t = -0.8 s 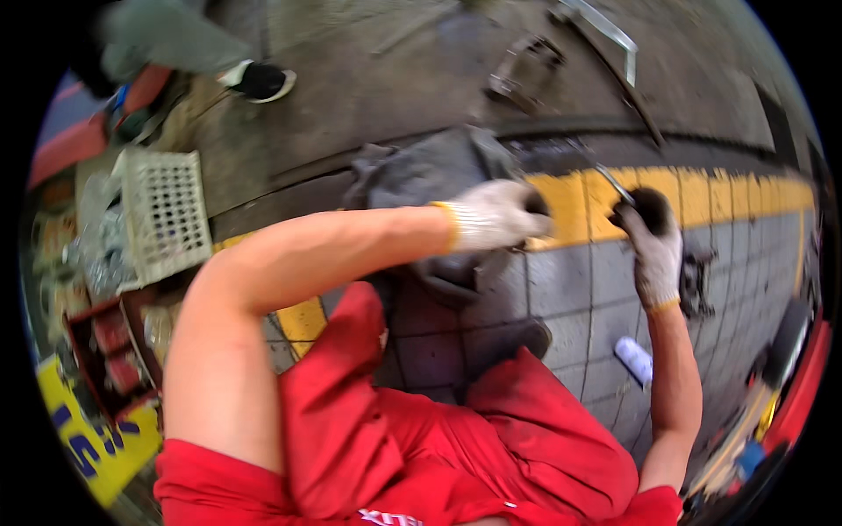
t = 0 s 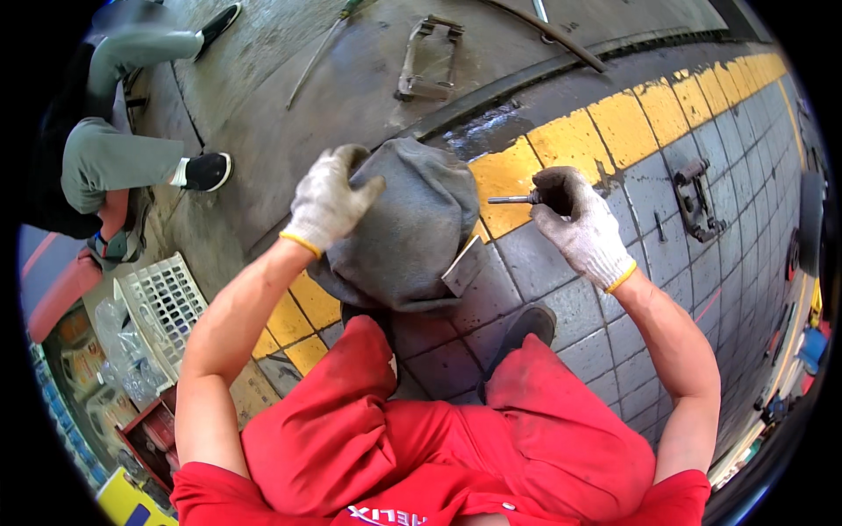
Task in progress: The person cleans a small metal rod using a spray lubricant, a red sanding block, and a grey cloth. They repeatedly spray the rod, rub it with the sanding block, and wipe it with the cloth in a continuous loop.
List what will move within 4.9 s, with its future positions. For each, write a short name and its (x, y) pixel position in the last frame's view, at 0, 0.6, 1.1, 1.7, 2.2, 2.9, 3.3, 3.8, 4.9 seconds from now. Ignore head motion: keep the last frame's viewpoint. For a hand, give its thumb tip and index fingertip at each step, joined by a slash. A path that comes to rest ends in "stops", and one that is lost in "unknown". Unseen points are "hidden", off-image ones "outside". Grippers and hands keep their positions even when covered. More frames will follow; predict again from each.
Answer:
small metal rod: (516, 199) (431, 188) (418, 200) (416, 201) (417, 199) (424, 202) (437, 200) (443, 203) (445, 201)
grey cloth: (399, 226) (393, 227) (391, 228) (392, 228) (389, 226) (376, 228) (370, 230) (368, 229) (372, 249)
left hand: (380, 180)/(360, 153) (368, 189)/(379, 181) (382, 199)/(397, 189) (383, 195)/(403, 186) (385, 194)/(405, 187) (383, 195)/(406, 190) (384, 193)/(408, 186) (399, 205)/(410, 191) (406, 205)/(413, 199)
right hand: (539, 208)/(540, 183) (453, 186)/(452, 174) (436, 200)/(439, 193) (435, 202)/(440, 197) (438, 206)/(442, 192) (446, 204)/(443, 193) (459, 200)/(450, 192) (460, 209)/(461, 200) (465, 203)/(465, 196)

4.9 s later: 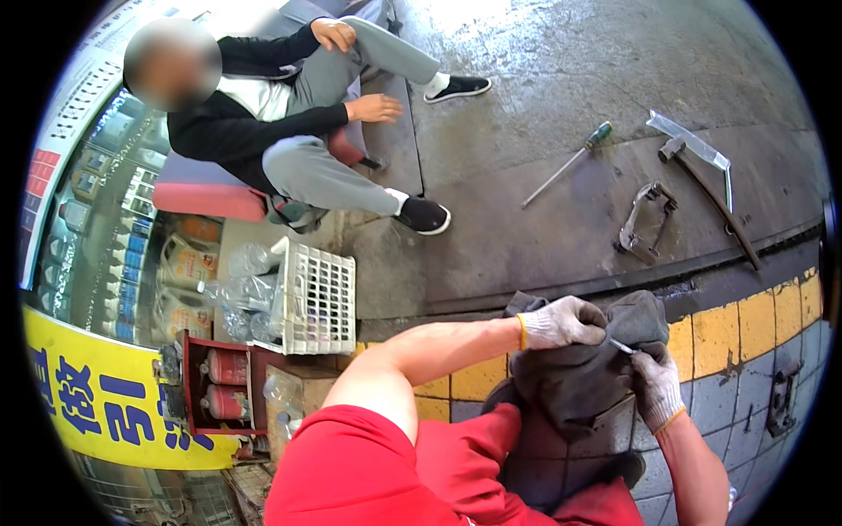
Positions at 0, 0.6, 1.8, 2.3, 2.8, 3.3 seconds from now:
small metal rod: (622, 347) (623, 347) (653, 353) (651, 362) (642, 390) (644, 382)
grey cloth: (589, 364) (589, 363) (617, 358) stops
left hand: (601, 339)/(602, 336) (607, 336)/(611, 335) (577, 273)/(590, 263) (622, 364)/(653, 329) (631, 395)/(663, 370) (631, 394)/(658, 378)
right hand: (636, 354)/(637, 348) (637, 357)/(637, 351) (666, 363)/(655, 358) (664, 366)/(647, 351) (654, 376)/(631, 365) (638, 395)/(615, 384)

